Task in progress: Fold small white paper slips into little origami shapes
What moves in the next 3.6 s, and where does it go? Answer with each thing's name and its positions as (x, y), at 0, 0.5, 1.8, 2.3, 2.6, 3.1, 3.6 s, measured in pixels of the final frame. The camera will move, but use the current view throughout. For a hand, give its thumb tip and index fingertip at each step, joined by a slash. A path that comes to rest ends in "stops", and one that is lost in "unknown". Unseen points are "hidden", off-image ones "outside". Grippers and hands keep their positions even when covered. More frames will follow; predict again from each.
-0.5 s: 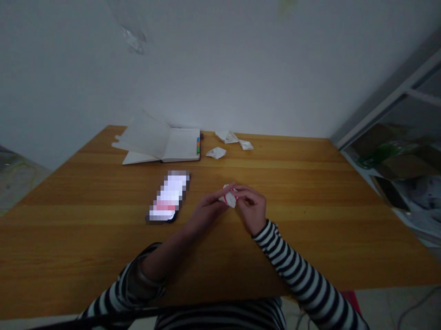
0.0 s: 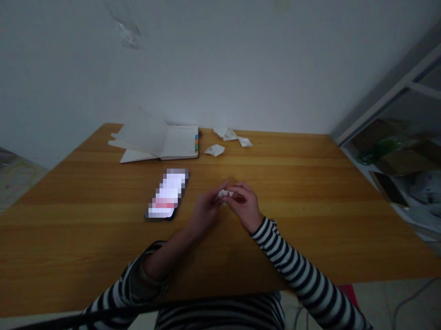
folded white paper with red stripe: (225, 194) (229, 200) (224, 198) (206, 206) (214, 194) (208, 194) (219, 199)
left hand: (227, 198)/(228, 182) (226, 192)/(225, 201) (213, 182)/(215, 191) (189, 177)/(195, 186) (201, 177)/(201, 180) (204, 181)/(205, 194) (212, 184)/(221, 192)
right hand: (223, 197)/(225, 191) (228, 194)/(227, 199) (238, 193)/(236, 200) (209, 220)/(216, 209) (218, 206)/(214, 188) (216, 208)/(213, 190) (226, 194)/(221, 195)

